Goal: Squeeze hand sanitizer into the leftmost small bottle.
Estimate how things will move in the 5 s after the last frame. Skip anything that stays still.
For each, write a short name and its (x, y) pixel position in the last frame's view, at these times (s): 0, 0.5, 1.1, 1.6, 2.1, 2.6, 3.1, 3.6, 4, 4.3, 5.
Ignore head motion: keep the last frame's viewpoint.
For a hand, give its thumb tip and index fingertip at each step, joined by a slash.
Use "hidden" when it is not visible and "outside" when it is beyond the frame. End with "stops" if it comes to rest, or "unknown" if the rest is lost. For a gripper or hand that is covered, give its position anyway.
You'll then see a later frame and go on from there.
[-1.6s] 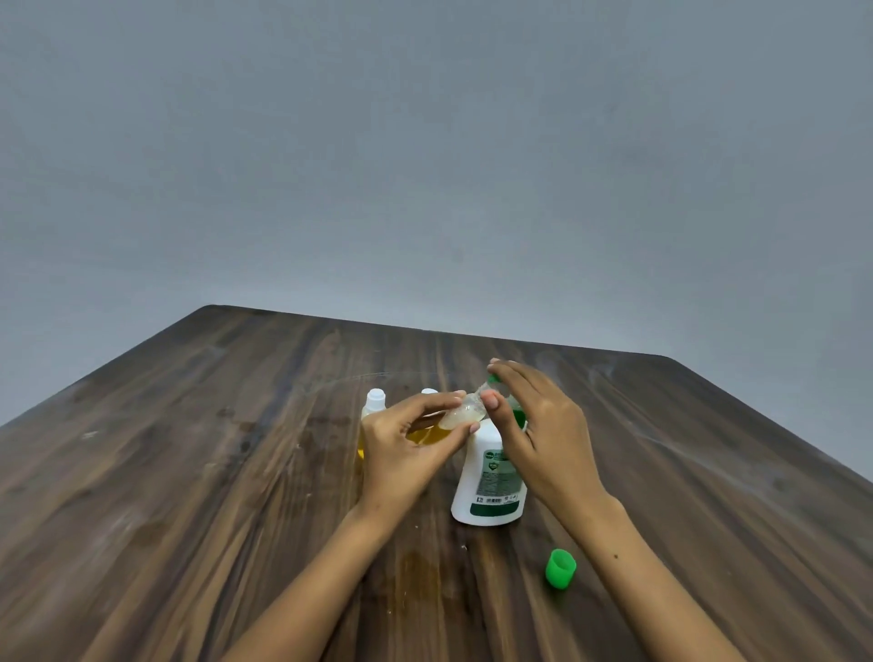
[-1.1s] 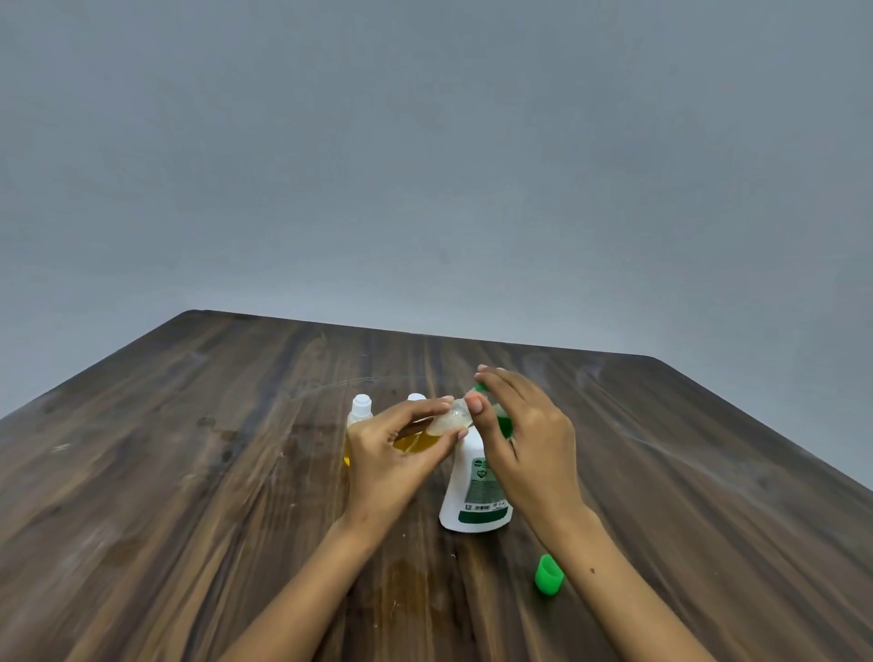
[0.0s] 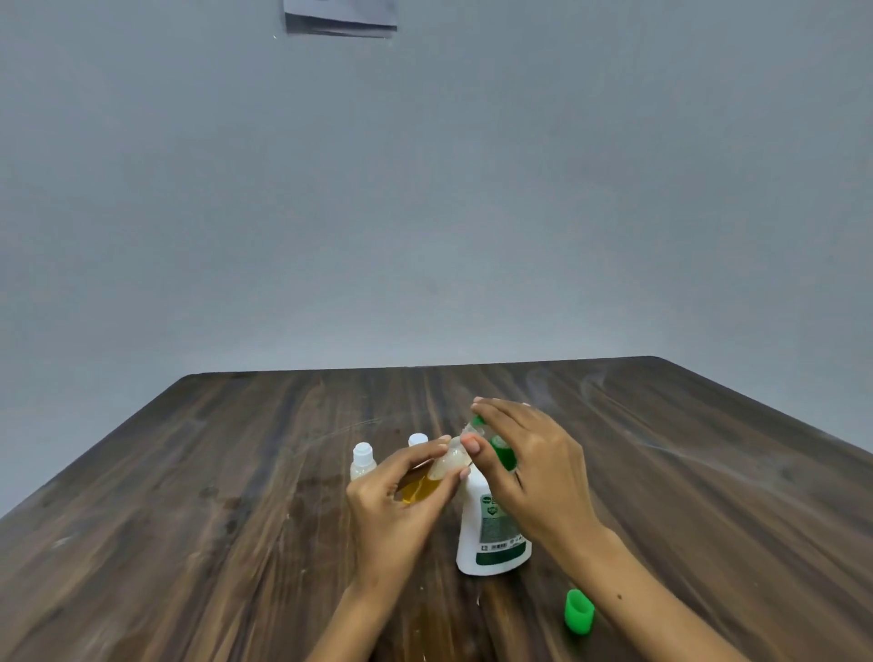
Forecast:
right hand: (471, 425)/(472, 406) (454, 446)/(472, 418) (454, 444)/(472, 411) (467, 439)/(470, 419) (475, 436)/(472, 408) (461, 445)/(471, 413) (471, 429)/(471, 410) (463, 441)/(473, 412) (455, 445)/(469, 417) stops

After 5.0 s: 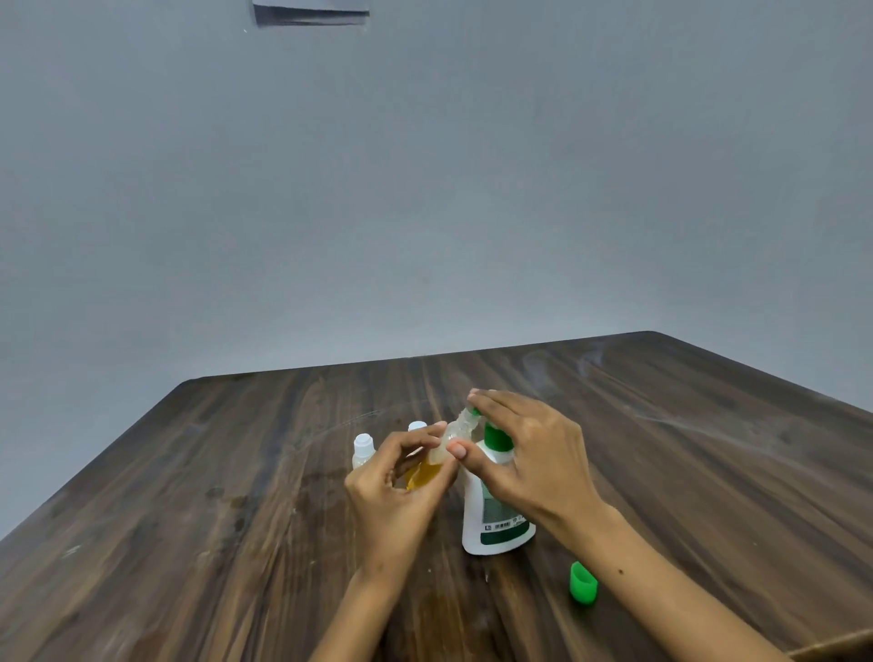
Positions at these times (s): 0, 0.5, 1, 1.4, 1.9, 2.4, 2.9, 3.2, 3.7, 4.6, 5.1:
right hand: (448, 426)/(465, 397) (449, 426)/(464, 401) (459, 407)/(464, 392) (468, 410)/(464, 389) (460, 420)/(462, 400) (453, 428)/(464, 395) (461, 416)/(466, 388) (454, 425)/(464, 399) (458, 415)/(468, 389) (446, 432)/(464, 400) (452, 425)/(466, 395)

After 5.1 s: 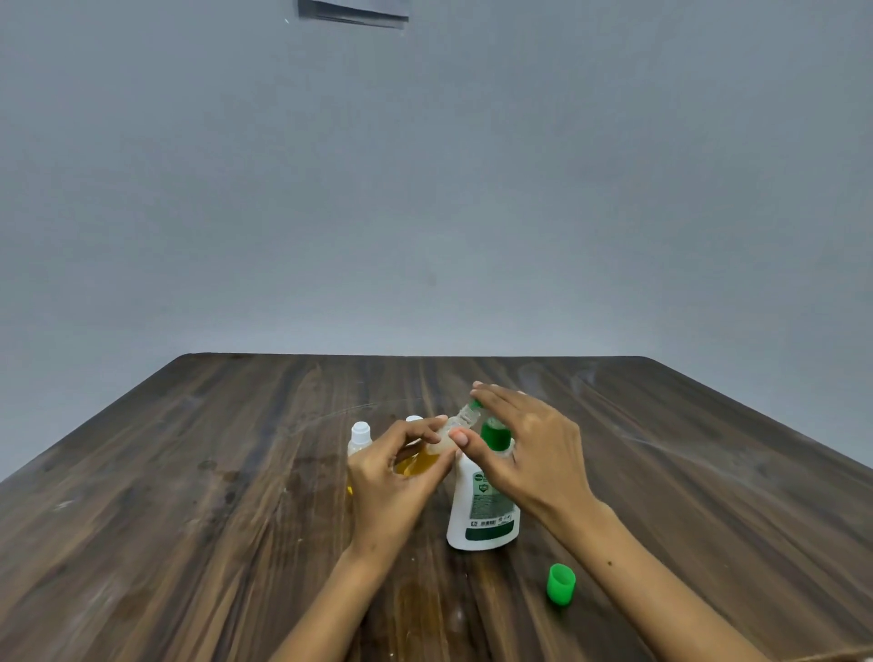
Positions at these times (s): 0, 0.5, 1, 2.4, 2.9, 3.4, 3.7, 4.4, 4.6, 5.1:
right hand: (455, 416)/(467, 393) (458, 407)/(468, 389) (453, 417)/(466, 402) (441, 426)/(465, 402) (470, 416)/(466, 376) (481, 409)/(464, 383) (486, 424)/(468, 396) (488, 422)/(471, 400) (483, 411)/(470, 385) (475, 405)/(468, 394)

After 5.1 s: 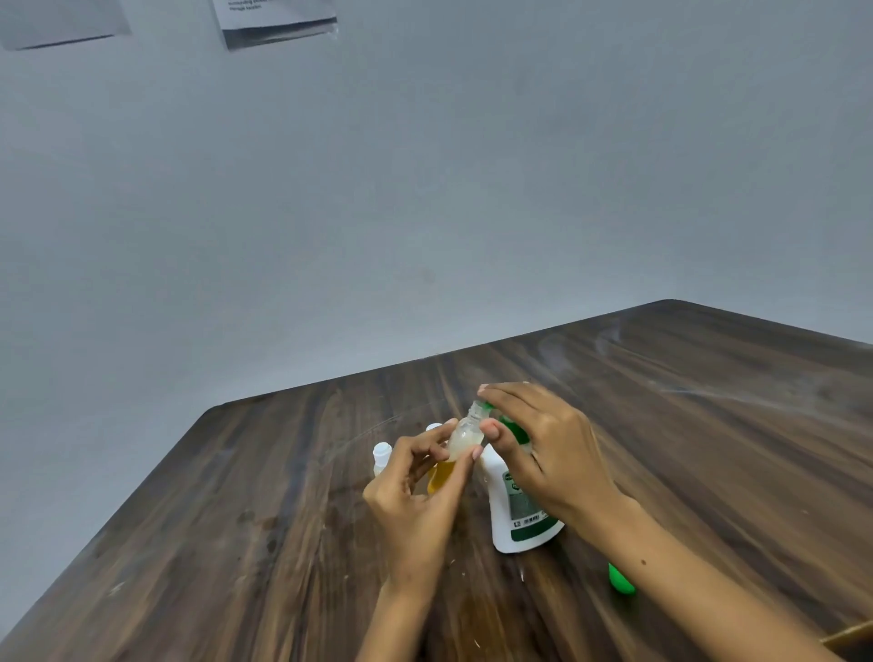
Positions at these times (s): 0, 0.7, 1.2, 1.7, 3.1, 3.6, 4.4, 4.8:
small clear bottle of amber liquid: (456, 452) (457, 454) (455, 460) (455, 459) (451, 461) (452, 460) (459, 454) (461, 555)
left hand: (472, 456)/(447, 454) (472, 457)/(448, 457) (475, 455)/(449, 453) (477, 456)/(450, 457) (474, 453)/(451, 432) (466, 450)/(449, 435) (468, 445)/(432, 450) (456, 540)/(413, 536)
right hand: (482, 409)/(478, 394) (480, 411)/(475, 394) (478, 412)/(475, 398) (479, 402)/(470, 386) (463, 416)/(473, 392) (452, 436)/(471, 404) (490, 416)/(487, 363) (619, 535)/(599, 512)

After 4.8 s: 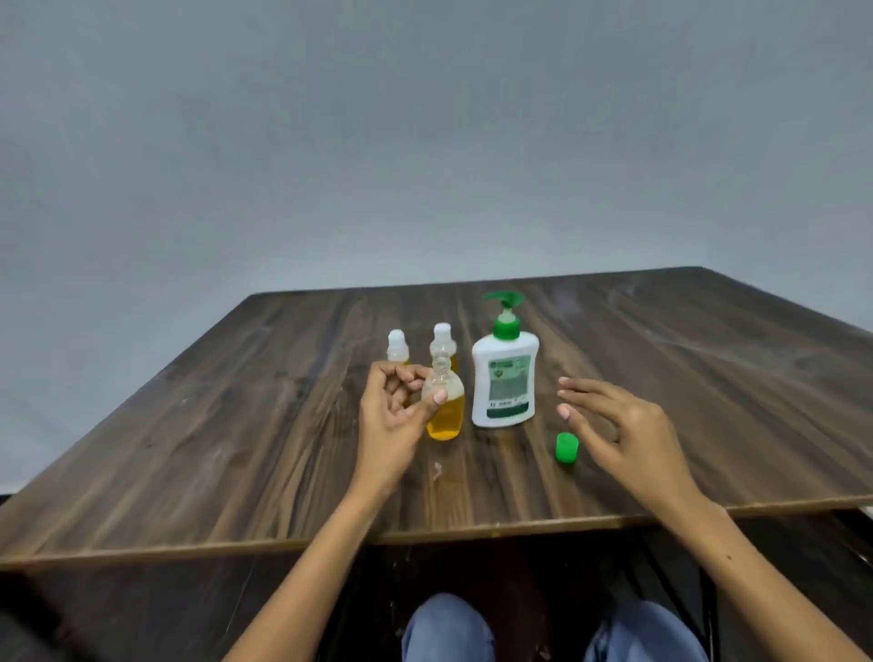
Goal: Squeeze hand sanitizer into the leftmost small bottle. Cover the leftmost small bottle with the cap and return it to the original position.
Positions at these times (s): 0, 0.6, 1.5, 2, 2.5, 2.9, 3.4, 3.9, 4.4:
small clear bottle of amber liquid: (443, 401) (448, 429) stops
green bottle cap: (566, 448) (567, 444) (447, 371) (445, 382) (446, 390) stops
left hand: (442, 391)/(411, 381) (450, 423)/(426, 404) (459, 430)/(441, 406) (459, 429)/(444, 404) (458, 428)/(446, 410) stops
right hand: (566, 409)/(557, 395) (557, 454)/(555, 424) (439, 375)/(441, 352) (435, 391)/(449, 375) (442, 410)/(447, 349) (440, 399)/(438, 371) (438, 396)/(433, 368) (448, 396)/(436, 379) (437, 400)/(437, 379)

